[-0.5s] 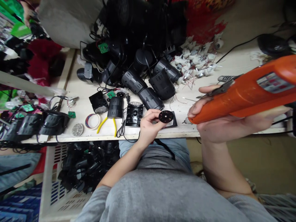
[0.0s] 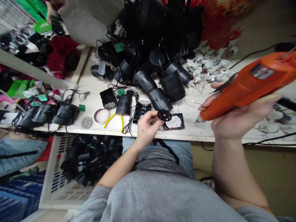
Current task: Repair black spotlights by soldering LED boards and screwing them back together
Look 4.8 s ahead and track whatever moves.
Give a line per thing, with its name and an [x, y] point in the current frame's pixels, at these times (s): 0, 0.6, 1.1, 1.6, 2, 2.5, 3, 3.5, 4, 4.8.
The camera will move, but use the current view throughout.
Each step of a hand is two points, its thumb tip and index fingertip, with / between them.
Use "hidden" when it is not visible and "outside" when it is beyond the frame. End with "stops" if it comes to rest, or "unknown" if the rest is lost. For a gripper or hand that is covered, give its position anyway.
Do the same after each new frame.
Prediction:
orange electric screwdriver: [243, 89] [237, 101] [270, 101] [241, 75] [222, 58] stops
black perforated disc: [164, 115] [159, 114] [175, 117] [166, 112] [162, 118] [149, 115] [149, 116] [152, 111] [149, 112] [157, 108]
yellow-handled pliers: [115, 117] [115, 117] [115, 117] [115, 117] [115, 117] [118, 117] [92, 116] [140, 137] [141, 126] [142, 120]
left hand: [167, 119]/[161, 116] [161, 121]/[155, 114] [175, 119]/[172, 108] [173, 119]/[160, 102] [163, 124]/[155, 106] [125, 124]/[118, 125] [97, 125]/[99, 120] [145, 143]/[148, 130] [141, 134]/[142, 123] [143, 134]/[142, 112]
right hand: outside/[216, 89] outside/[226, 88] outside/[229, 100] unknown

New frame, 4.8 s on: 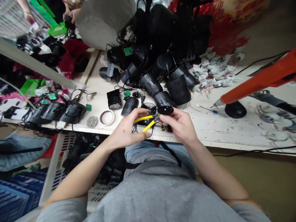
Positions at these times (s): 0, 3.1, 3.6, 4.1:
black perforated disc: [165, 110] [165, 132] [166, 131] [165, 128]
yellow-handled pliers: [148, 121] [151, 132] stops
left hand: [149, 135]/[149, 114] [143, 140]/[148, 122] [143, 138]/[148, 121] [144, 137]/[148, 120]

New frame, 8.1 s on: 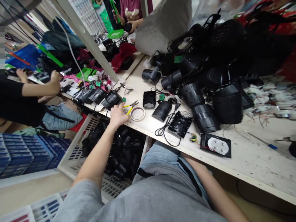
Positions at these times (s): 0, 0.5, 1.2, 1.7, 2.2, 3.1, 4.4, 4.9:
black perforated disc: hidden hidden hidden [256, 166] [265, 156] [266, 151] [268, 148] [268, 148]
black mounting plate with white center: [216, 146] [216, 146] [216, 146] [216, 146] [216, 146] [216, 146] [216, 146] [222, 145]
small white gear motor: [217, 145] [217, 145] [217, 145] [217, 145] [217, 145] hidden [225, 146] [228, 147]
left hand: [129, 115]/[125, 103] [135, 113]/[128, 105] [137, 115]/[129, 103] [162, 128]/[159, 116] [206, 139]/[209, 133] [254, 145]/[246, 145] [233, 155]/[236, 139] [231, 158]/[224, 142]

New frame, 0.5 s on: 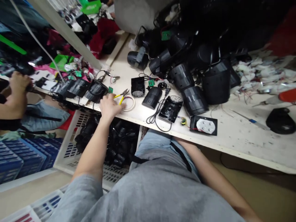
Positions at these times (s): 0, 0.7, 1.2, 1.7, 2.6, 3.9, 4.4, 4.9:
black perforated disc: hidden hidden [238, 141] [246, 131] [247, 126] [249, 124] [249, 124] hidden
small white gear motor: [205, 125] [205, 125] [205, 125] [205, 125] hidden [212, 126] [214, 127] [212, 125]
left hand: [125, 104]/[115, 96] [127, 106]/[116, 94] [152, 117]/[147, 104] [194, 123]/[197, 116] [237, 123]/[230, 124] [219, 134]/[222, 119] [217, 137]/[211, 123] [213, 128]/[213, 119]

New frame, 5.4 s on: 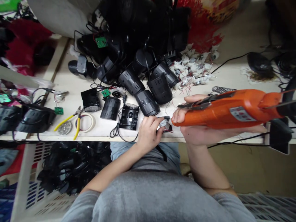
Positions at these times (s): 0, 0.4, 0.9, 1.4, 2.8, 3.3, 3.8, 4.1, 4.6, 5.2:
orange electric screwdriver: [227, 111] [223, 111] [220, 113] [223, 125] [231, 103] [243, 55] stops
small white gear motor: [164, 124] [163, 124] [163, 124] [161, 125] [161, 125] [161, 125] [161, 125] [180, 129] [176, 133] [176, 133]
left hand: [164, 126]/[164, 119] [163, 126]/[164, 119] [164, 126]/[164, 119] [159, 128]/[159, 127] [156, 126]/[157, 126] [157, 132]/[159, 130] [157, 131]/[161, 128] [157, 130]/[161, 127] [156, 131]/[160, 128] [154, 132]/[159, 130]
right hand: [260, 129]/[196, 100] [266, 126]/[194, 100] [256, 131]/[183, 105] [279, 137]/[197, 109] [287, 113]/[200, 83] [173, 118]/[176, 108] [277, 137]/[283, 132] [185, 132]/[184, 128] [184, 103]/[179, 97] [171, 99]/[168, 93]

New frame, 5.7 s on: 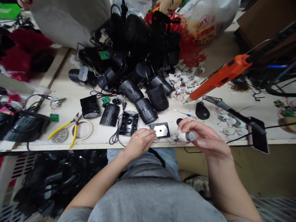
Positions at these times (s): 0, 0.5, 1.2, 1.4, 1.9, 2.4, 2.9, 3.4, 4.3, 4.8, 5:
orange electric screwdriver: [220, 78] [220, 78] [220, 78] [220, 78] [223, 88] hidden hidden [227, 120] [234, 109] [219, 108] [214, 108]
small white gear motor: [186, 136] [163, 128] stops
left hand: [155, 138]/[158, 136] [155, 138]/[158, 136] [156, 138]/[158, 135] [157, 137]/[158, 134] [160, 138]/[159, 136] [160, 138]/[160, 138] [160, 139]/[161, 140] [159, 133]/[160, 133] [164, 131]/[164, 133] stops
right hand: [189, 137]/[180, 129] [163, 129]/[159, 126] [185, 117]/[183, 110] [212, 92]/[239, 78] [196, 90]/[214, 76] [191, 139]/[197, 122] [192, 135]/[196, 124] [199, 112]/[199, 113] [184, 111]/[184, 106] unknown

